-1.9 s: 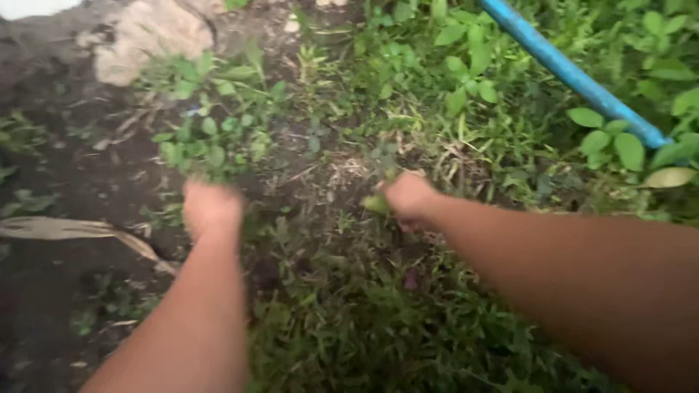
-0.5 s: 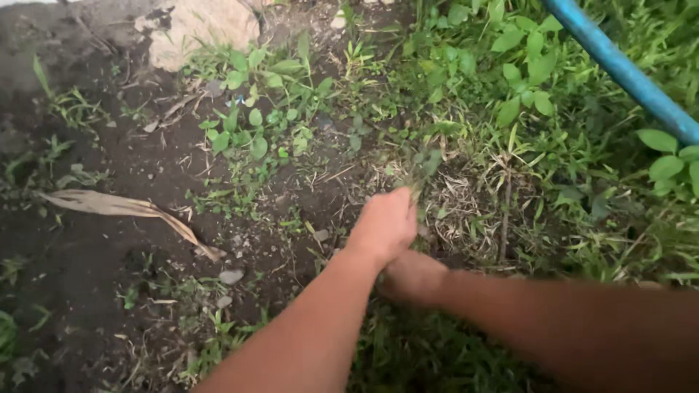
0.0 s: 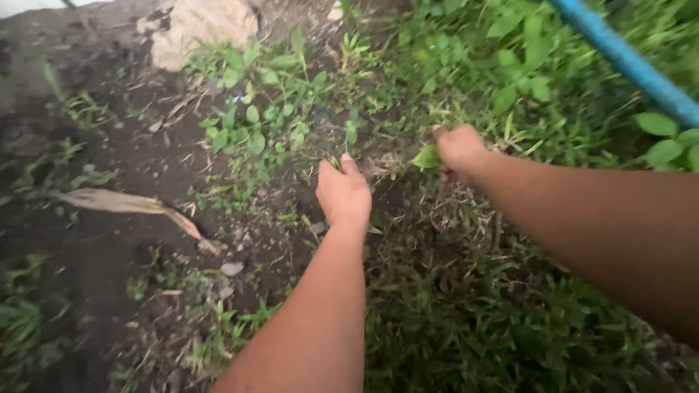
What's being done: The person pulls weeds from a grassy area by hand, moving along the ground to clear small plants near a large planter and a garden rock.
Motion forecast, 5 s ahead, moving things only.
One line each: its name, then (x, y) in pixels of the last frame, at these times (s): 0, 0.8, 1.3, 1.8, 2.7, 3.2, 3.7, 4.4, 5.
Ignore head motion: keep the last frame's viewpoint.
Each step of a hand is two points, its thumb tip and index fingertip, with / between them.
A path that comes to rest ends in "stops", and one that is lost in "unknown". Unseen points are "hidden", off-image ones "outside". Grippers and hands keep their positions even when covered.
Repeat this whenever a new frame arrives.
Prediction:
bunch of broad-leaved weeds and grass: (431, 156) hidden hidden (403, 136) (315, 166) (339, 164) (379, 156) (388, 180) (418, 151)
left hand: (348, 151)/(338, 162) (401, 137)/(377, 124) (406, 125)/(381, 131) (399, 116)/(391, 131) (312, 128)/(308, 133) (330, 138)/(331, 127) (262, 144)/(245, 141) (306, 141)/(305, 143) (362, 113)/(336, 125)
right hand: (433, 128)/(437, 149) (414, 133)/(453, 138) (390, 164)/(391, 161) (399, 109)/(406, 125) (304, 114)/(299, 133) (320, 117)/(317, 131) (380, 92)/(377, 109) (354, 154)/(364, 155) (431, 90)/(437, 108)

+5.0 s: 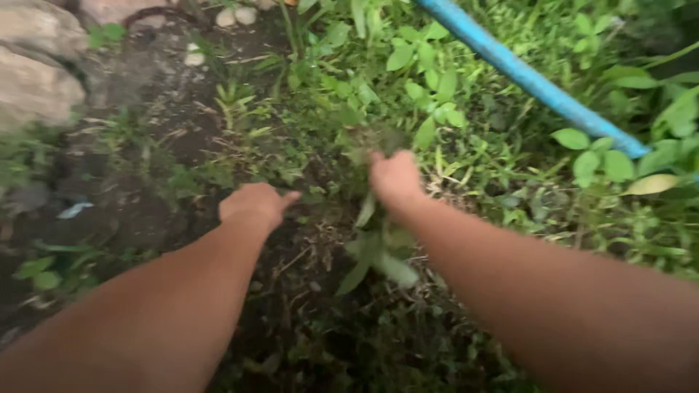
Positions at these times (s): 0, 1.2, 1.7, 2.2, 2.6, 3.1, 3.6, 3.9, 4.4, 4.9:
bunch of broad-leaved weeds and grass: (377, 224) (370, 247) (365, 240) (363, 194) (403, 231) (425, 216) (443, 205) (406, 170) (411, 145) (374, 195)
left hand: (295, 197)/(264, 219) (293, 180)/(285, 178) (283, 160)/(268, 148) (283, 165)/(278, 169) (298, 150)/(279, 154) (334, 142)/(311, 157) (345, 202)/(339, 195) (368, 248)/(365, 240) (369, 225)/(357, 239) (233, 213)/(215, 218)
right hand: (370, 153)/(380, 169) (354, 184)/(370, 198) (328, 184)/(347, 196) (328, 153)/(335, 143) (372, 210)/(378, 207) (407, 220)/(412, 221) (406, 199)/(428, 198) (398, 150)/(389, 137) (406, 130)/(417, 135) (331, 146)/(359, 164)

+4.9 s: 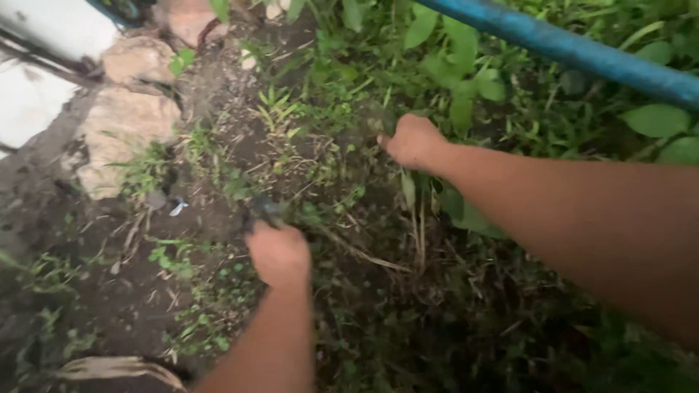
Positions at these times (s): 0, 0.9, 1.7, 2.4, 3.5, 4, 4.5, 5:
bunch of broad-leaved weeds and grass: (431, 191) (454, 224) (467, 249) (605, 209) (398, 262) (418, 276) (436, 235) (460, 258)
left hand: (283, 222)/(270, 227) (339, 230)/(323, 205) (370, 231)/(367, 226) (340, 233)/(332, 233) (265, 276)/(253, 272) (323, 218)/(335, 214) (391, 165)/(372, 155) (332, 181)/(315, 163)
right hand: (378, 141)/(412, 156) (419, 216)/(445, 209) (425, 266)/(433, 260) (537, 205)/(559, 189) (327, 265)/(342, 251) (355, 280)/(366, 278) (376, 209)/(375, 211) (448, 260)/(438, 242)

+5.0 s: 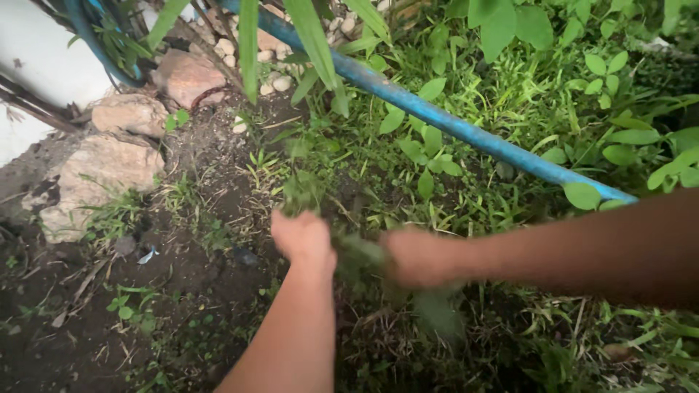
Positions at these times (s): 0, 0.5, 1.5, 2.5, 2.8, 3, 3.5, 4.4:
left hand: (307, 218)/(294, 203) (395, 245)/(390, 240) (409, 181)/(412, 163) (331, 213)/(334, 213) (288, 187)/(290, 188) (321, 176)/(337, 149) (302, 172)/(302, 173) (310, 163)/(292, 163)
right hand: (395, 278)/(389, 267) (399, 162)/(401, 140) (444, 248)/(444, 242) (383, 179)/(400, 194) (387, 191)/(400, 206) (373, 211)/(385, 223) (414, 186)/(421, 202) (361, 196)/(390, 223)

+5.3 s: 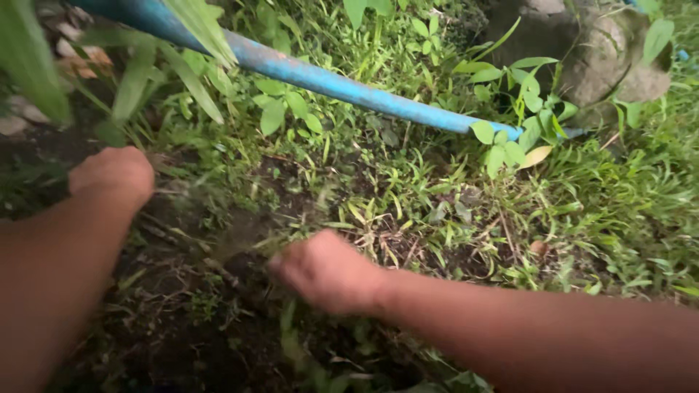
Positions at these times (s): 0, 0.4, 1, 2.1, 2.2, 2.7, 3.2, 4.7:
handful of grass and small weeds: hidden hidden hidden hidden hidden (350, 205) (259, 165) (489, 44)
left hand: (134, 165)/(132, 171) (136, 169)/(124, 157) (275, 238)/(278, 232) (315, 148)/(315, 143) (286, 142)/(285, 139) (345, 249)/(346, 249) (253, 185)/(232, 178) (483, 55)/(478, 42)
right hand: (283, 260)/(291, 274) (325, 236)/(320, 216) (354, 247)/(359, 250) (365, 231)/(364, 186) (373, 225)/(364, 173) (381, 245)/(389, 245) (395, 261)/(401, 263) (505, 93)/(518, 91)

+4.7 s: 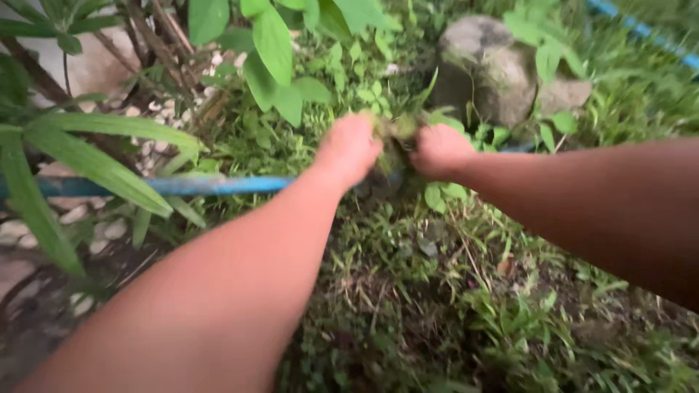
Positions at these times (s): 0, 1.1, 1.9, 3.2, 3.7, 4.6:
blue hose pipe: (224, 186) (328, 201) (438, 52) (431, 63) stops
leafy vine with heart-shaped leaves: (544, 76) (544, 76) (544, 76) (515, 94) (501, 233) (538, 103)
handful of grass and small weeds: (377, 131) (383, 170) (409, 7) (458, 305) (425, 257) (377, 186)
left hand: (374, 140)/(369, 131) (374, 174)/(366, 174) (417, 19)/(401, 22) (440, 318)/(429, 317) (434, 164)/(433, 170) (409, 205)/(408, 202)
right hand: (413, 157)/(426, 152) (480, 166)/(466, 186) outside/(553, 5) (467, 179)/(469, 179) (508, 310)/(515, 314) (471, 198)/(467, 182)

